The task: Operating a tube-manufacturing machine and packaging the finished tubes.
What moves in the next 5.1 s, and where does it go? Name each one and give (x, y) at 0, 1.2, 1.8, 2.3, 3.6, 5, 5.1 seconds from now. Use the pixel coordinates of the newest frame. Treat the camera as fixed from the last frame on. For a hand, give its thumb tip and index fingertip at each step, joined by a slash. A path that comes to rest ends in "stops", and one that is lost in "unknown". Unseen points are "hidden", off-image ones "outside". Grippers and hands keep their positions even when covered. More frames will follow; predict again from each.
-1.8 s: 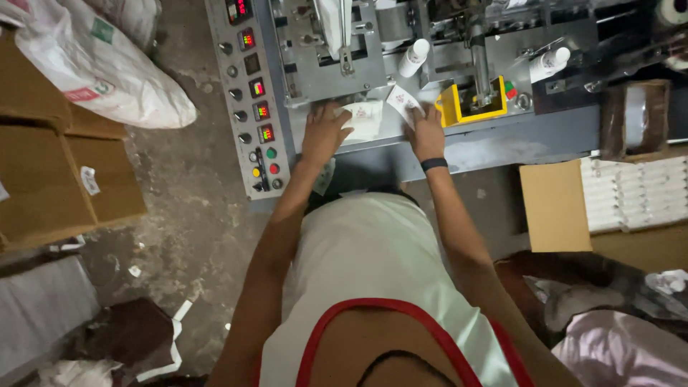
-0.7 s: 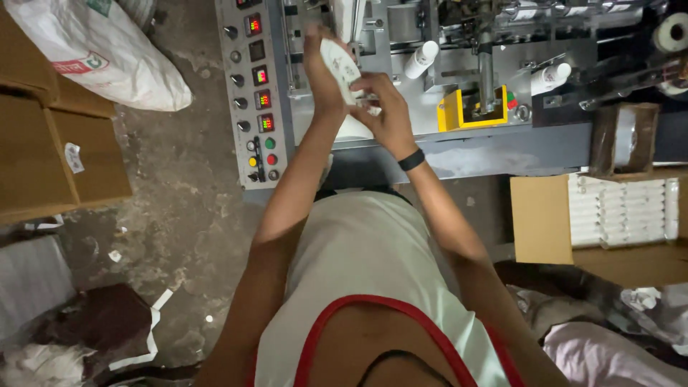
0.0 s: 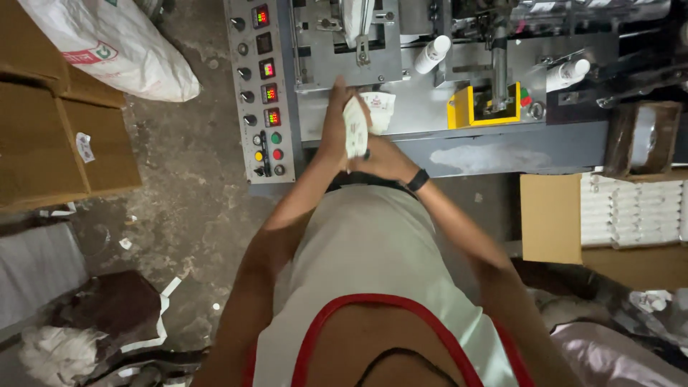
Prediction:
stack of printed paper blanks: (356, 129) hidden (352, 124) (358, 94) (347, 114) (358, 113) (361, 110)
stack of printed paper blanks: (378, 111) (378, 111) (378, 111) (378, 111) (345, 106) (356, 112) (359, 108)
left hand: (338, 80)/(357, 109) (366, 110)/(362, 130) (343, 73)/(348, 106) (342, 68)/(337, 73) (356, 137)/(331, 97) stops
right hand: (351, 164)/(345, 144) (346, 158)/(351, 136) (348, 148)/(349, 125) (363, 109)/(369, 82) (360, 141)/(352, 94) (369, 133)/(388, 84) (370, 126)/(388, 80)

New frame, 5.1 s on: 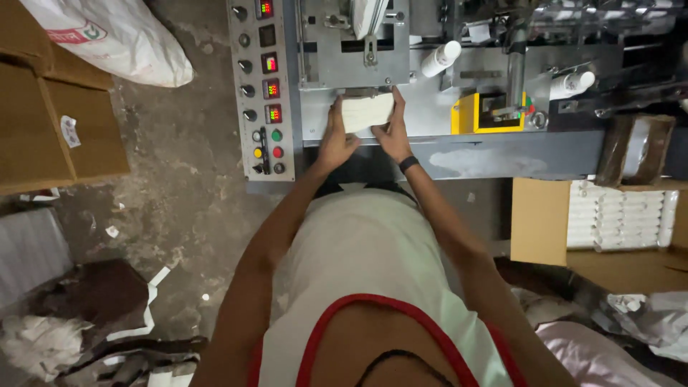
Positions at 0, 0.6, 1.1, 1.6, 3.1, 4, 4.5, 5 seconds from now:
stack of printed paper blanks: (367, 112) outside outside outside hidden hidden hidden hidden
stack of printed paper blanks: (367, 112) outside outside outside hidden hidden hidden hidden
white paper cup stack: (441, 59) (441, 59) hidden hidden (365, 111) (342, 114) stops
white paper cup stack: hidden hidden hidden hidden hidden (416, 172) (367, 114) (363, 114)
white paper cup stack: hidden hidden hidden hidden hidden hidden (342, 185) (373, 164)
left hand: (356, 137)/(337, 97) (326, 9)/outside outside outside (384, 111)/(366, 103) (388, 217)/(407, 197) (340, 189)/(332, 169) (342, 168)/(364, 173)
right hand: (374, 128)/(396, 84) outside (408, 2)/outside outside unknown

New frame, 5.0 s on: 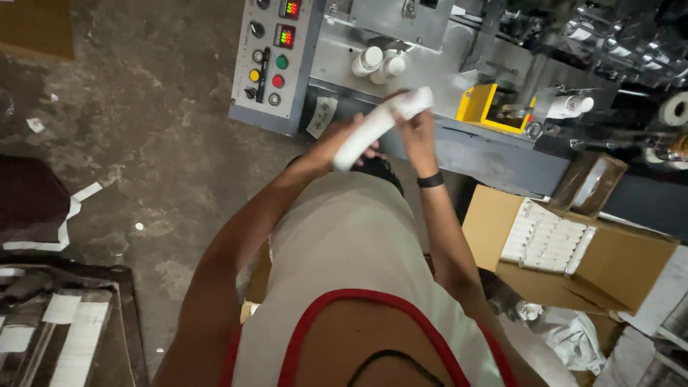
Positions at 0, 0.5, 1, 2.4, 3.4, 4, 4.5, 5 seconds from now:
white paper cup stack: (382, 127) (413, 80) (397, 82) (397, 72) stops
white paper cup stack: hidden hidden hidden hidden (561, 117) (544, 130) (567, 135) (613, 149)
white paper cup stack: hidden (350, 121) (361, 106) (406, 140) (517, 121) (517, 121) hidden hidden
left hand: (358, 119)/(374, 132) (359, 125)/(351, 118) (375, 116)/(365, 101) (425, 151)/(424, 118) (492, 194)/(482, 182) (500, 198)/(490, 187) (503, 201)/(496, 188) (504, 180)/(496, 178)
right hand: (389, 118)/(389, 100) (405, 88)/(426, 65) (399, 91)/(416, 71) (425, 141)/(425, 129) (551, 119)/(562, 107) (536, 132)/(545, 122) (553, 138)/(564, 124) (604, 204)/(606, 162)

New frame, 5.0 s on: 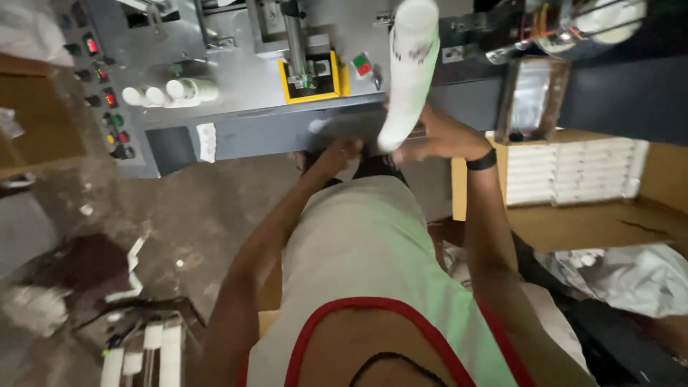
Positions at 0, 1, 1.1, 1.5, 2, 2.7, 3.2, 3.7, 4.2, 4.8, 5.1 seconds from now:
white paper cup stack: (410, 75) (206, 90) (198, 88) stops
white paper cup stack: hidden (190, 172) (187, 174) (215, 166) (239, 87) (207, 93) (225, 87) stops
white paper cup stack: (403, 29) (403, 29) (403, 29) (403, 29) (403, 29) (403, 29) (403, 29) (408, 19) (419, 38) (291, 95) (245, 87)
white paper cup stack: hidden hidden hidden hidden (190, 164) (186, 151) (313, 115) hidden hidden (244, 142) (194, 162)
left hand: (354, 146)/(358, 144) (138, 169)/(156, 151) (133, 170)/(152, 152) (163, 196)/(190, 174) (191, 169)/(190, 152) (194, 160)/(178, 141) (236, 165)/(216, 136) (291, 172)/(286, 160) (342, 114)/(342, 99) (236, 144)/(241, 134) (184, 162)/(193, 157)
right hand: (402, 150)/(391, 97) (194, 107)/(190, 78) (187, 109)/(181, 81) (179, 135)/(182, 112) (210, 112)/(214, 82) (179, 116)/(179, 98) (299, 125)/(322, 103) (383, 36)/(419, 6) (377, 70)/(389, 43) (255, 120)/(274, 87) (219, 108)/(227, 81)

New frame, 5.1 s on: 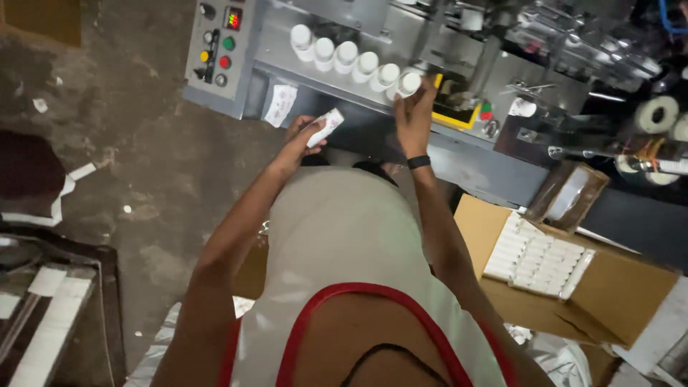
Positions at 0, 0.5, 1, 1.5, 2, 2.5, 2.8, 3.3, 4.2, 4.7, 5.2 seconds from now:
white paper cup stack: (324, 127) (344, 113) (401, 115) (400, 138) (363, 127) (478, 160) (545, 114) (557, 101) (544, 99) (508, 147) (358, 157)
left hand: (321, 123)/(318, 121) (343, 109)/(341, 105) (388, 109)/(400, 117) (392, 132)/(399, 134) (362, 121)/(362, 123) (427, 185)/(441, 151) (417, 195)/(421, 176) (396, 210)/(389, 196) (332, 248)/(323, 249) (296, 239)/(291, 240) (257, 211)/(259, 212)
right hand: (398, 95)/(420, 77) (396, 86)/(422, 62) (411, 119)/(418, 102) (412, 137)/(419, 112) (401, 94)/(415, 79) (476, 166)/(492, 160) (538, 120)/(567, 123) (510, 100)/(529, 89) (518, 96)/(514, 88) (476, 153)/(484, 138) (333, 162)/(342, 164)

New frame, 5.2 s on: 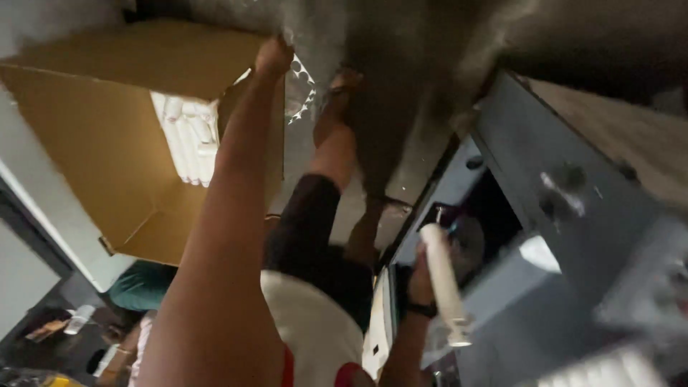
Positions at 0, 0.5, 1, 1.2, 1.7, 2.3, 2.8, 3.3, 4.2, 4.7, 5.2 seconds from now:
white paper cup stack: (444, 284) (420, 160) (442, 262) (479, 343) outside outside outside outside stops
left hand: (307, 69)/(301, 64) (325, 46)/(328, 53) (437, 163)/(444, 174) (476, 273)/(479, 287) outside outside outside outside outside outside outside
right hand: (426, 233)/(421, 237) (403, 111)/(409, 101) (444, 220)/(471, 210) (515, 366)/(559, 357) outside outside outside outside outside (463, 380)/(465, 386) outside

